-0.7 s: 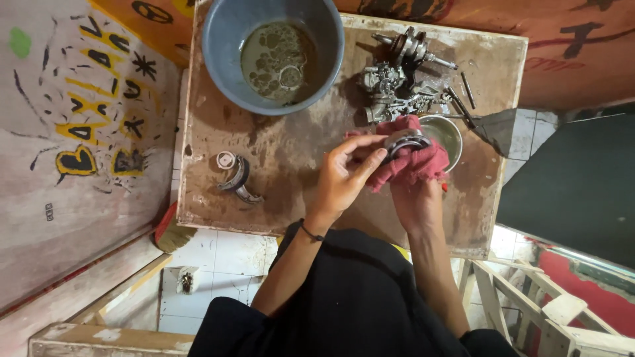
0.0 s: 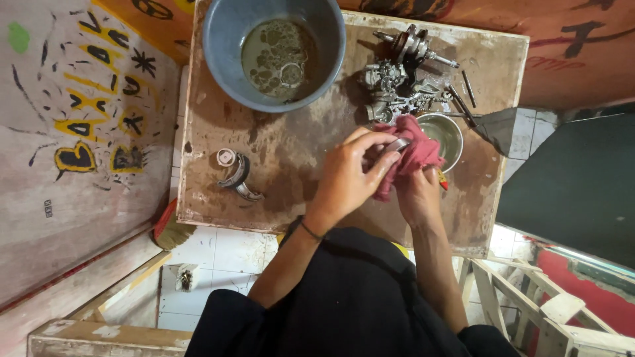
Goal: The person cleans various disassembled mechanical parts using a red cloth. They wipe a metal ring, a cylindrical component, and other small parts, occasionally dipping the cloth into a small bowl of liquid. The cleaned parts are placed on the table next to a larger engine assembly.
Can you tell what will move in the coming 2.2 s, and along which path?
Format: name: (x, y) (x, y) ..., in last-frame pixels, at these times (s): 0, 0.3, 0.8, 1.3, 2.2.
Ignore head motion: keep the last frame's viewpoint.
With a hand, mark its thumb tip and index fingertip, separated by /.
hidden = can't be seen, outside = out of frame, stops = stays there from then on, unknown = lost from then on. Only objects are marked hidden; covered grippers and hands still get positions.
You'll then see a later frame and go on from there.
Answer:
metal ring: (391, 148) (390, 144) (403, 146) (410, 139) (415, 136)
red cloth: (415, 152) (416, 151) (429, 153) (432, 160) (441, 143)
left hand: (397, 151)/(394, 139) (395, 146)/(394, 135) (402, 149)/(402, 139) (391, 137)/(392, 127) (424, 139)/(416, 128)
right hand: (414, 157)/(409, 137) (420, 155)/(413, 129) (419, 160)/(428, 131) (422, 159)/(440, 143) (436, 145)/(442, 123)

